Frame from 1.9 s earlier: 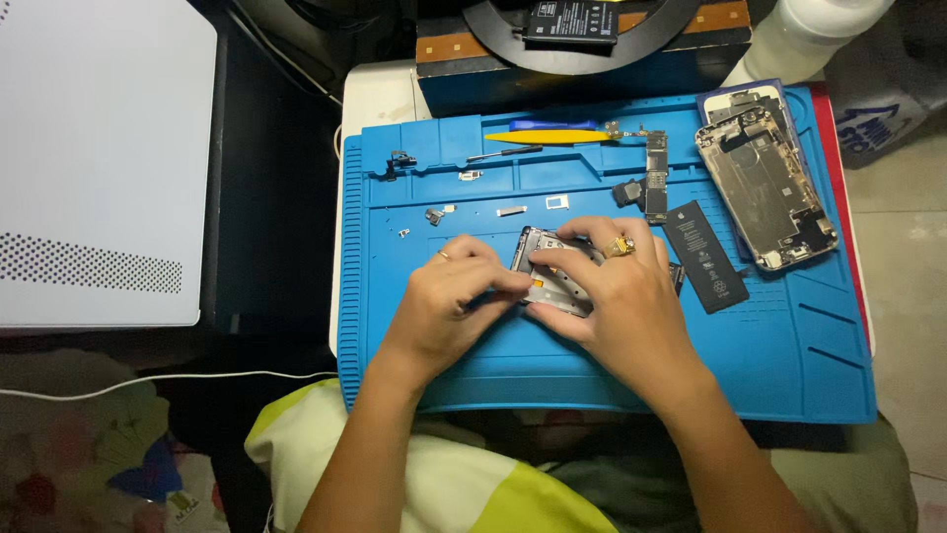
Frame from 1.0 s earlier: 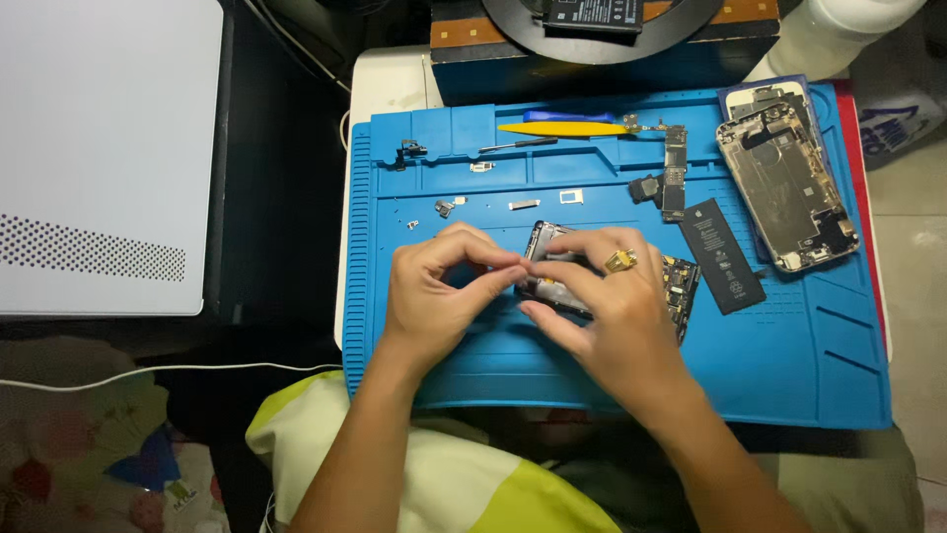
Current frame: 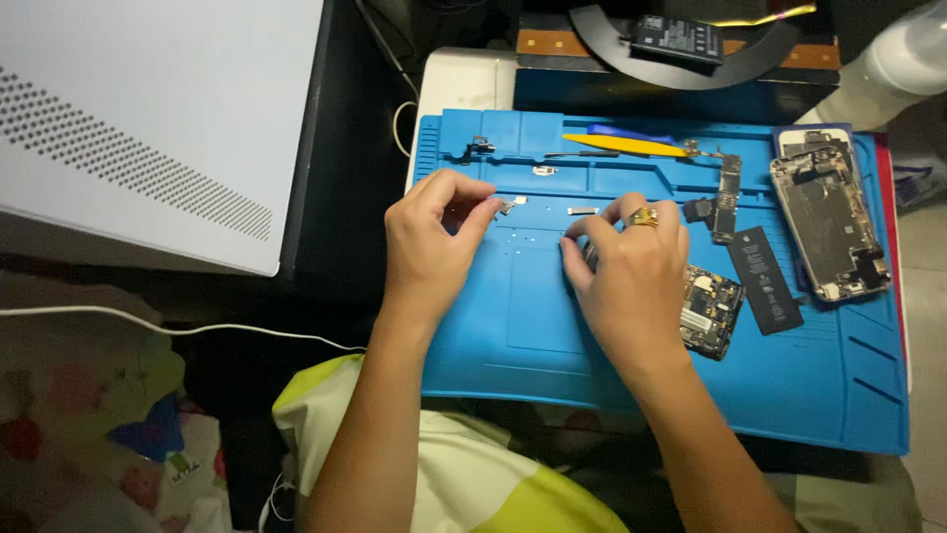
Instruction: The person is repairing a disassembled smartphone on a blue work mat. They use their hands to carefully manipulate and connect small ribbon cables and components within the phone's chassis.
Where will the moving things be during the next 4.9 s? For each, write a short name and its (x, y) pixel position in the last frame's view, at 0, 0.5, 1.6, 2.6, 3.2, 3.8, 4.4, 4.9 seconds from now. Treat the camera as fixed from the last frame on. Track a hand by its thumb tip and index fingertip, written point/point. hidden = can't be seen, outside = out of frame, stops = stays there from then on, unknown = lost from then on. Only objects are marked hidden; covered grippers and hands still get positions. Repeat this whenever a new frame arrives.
left hand: (497, 199)/(491, 194) (514, 218)/(519, 204) (596, 272)/(592, 252) (595, 272)/(597, 252) (598, 273)/(600, 254) (582, 268)/(598, 263) (588, 294)/(601, 283) (595, 290)/(602, 288)
right hand: (573, 237)/(580, 238) (625, 272)/(618, 270) (599, 284)/(606, 280) (603, 282)/(608, 287) (602, 285)/(609, 289) (602, 284)/(599, 275) (600, 285)/(601, 276) (601, 285)/(598, 264)

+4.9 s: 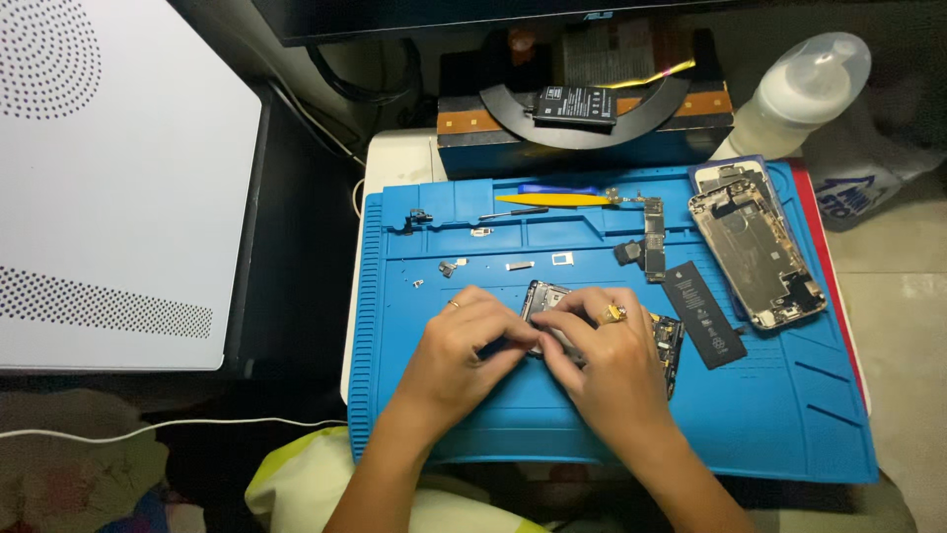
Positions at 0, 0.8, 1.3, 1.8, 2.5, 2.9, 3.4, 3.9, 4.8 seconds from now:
left hand: (531, 342)/(533, 341) (537, 338)/(541, 342) (533, 339)/(538, 340) (532, 341)/(539, 343) (531, 337)/(539, 346) (528, 343)/(545, 341) (531, 345)/(540, 347) (534, 342)/(536, 343) (449, 287)/(458, 274)
right hand: (542, 335)/(536, 315) (544, 335)/(539, 325) (544, 334)/(539, 326) (544, 333)/(539, 326) (544, 335)/(539, 325) (545, 335)/(540, 326) (544, 334)/(539, 325) (553, 332)/(539, 324) (577, 376)/(582, 297)

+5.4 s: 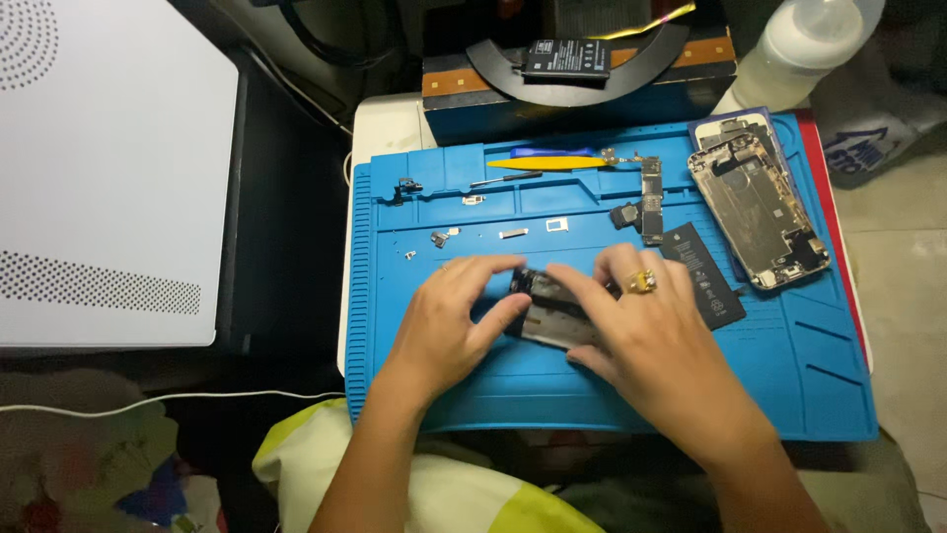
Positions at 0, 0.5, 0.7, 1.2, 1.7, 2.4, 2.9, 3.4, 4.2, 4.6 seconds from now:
open smartphone chassis with circuit board: (598, 315) (582, 317) (598, 298) (572, 308) (672, 302) (600, 329) (587, 315) stops
left hand: (523, 301)/(523, 263) (498, 293)/(491, 305) (501, 291)/(486, 314) (468, 265)/(473, 290) (467, 275)/(467, 282) (383, 272)/(410, 240) (425, 281)/(456, 254) (512, 317)/(549, 302) (544, 344)/(589, 331) (556, 351)/(585, 331)
right hand: (577, 355)/(554, 266) (635, 344)/(631, 299) (660, 281)/(679, 220) (621, 349)/(618, 234) (686, 247)/(694, 198) (552, 369)/(541, 268) (542, 365)/(518, 292) (515, 337)/(534, 349) (556, 341)/(526, 319) (574, 345)/(542, 322)

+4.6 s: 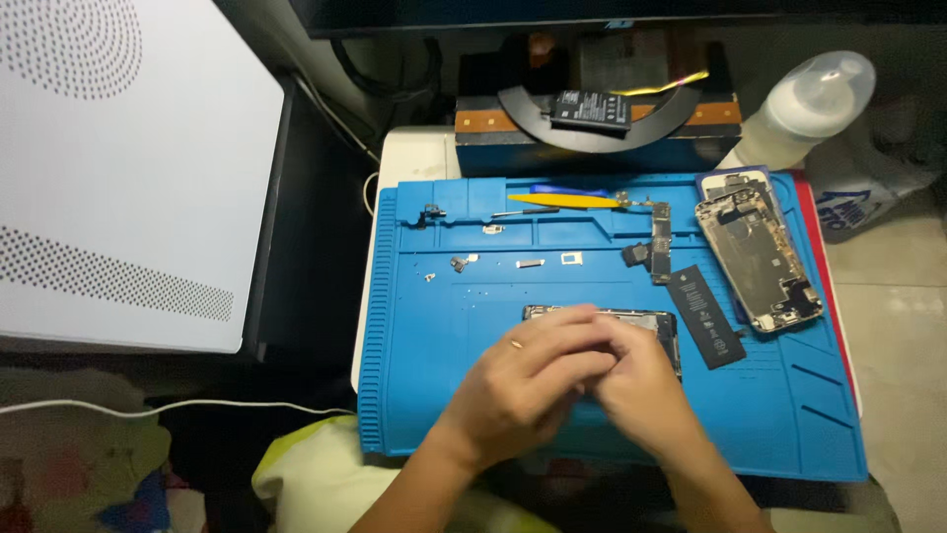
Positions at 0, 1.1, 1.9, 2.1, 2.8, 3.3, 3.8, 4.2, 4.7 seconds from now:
left hand: (582, 377)/(608, 359) (517, 332)/(512, 326) (547, 375)/(533, 347) (544, 386)/(522, 353) (537, 336)/(531, 318) (517, 299)/(521, 299) (519, 310)/(521, 305) (518, 308)/(526, 307) (522, 311)/(531, 308)
right hand: (586, 374)/(556, 350) (562, 330)/(556, 316) (530, 360)/(532, 360) (525, 369)/(529, 374) (541, 348)/(547, 346) (540, 362)/(552, 311) stops

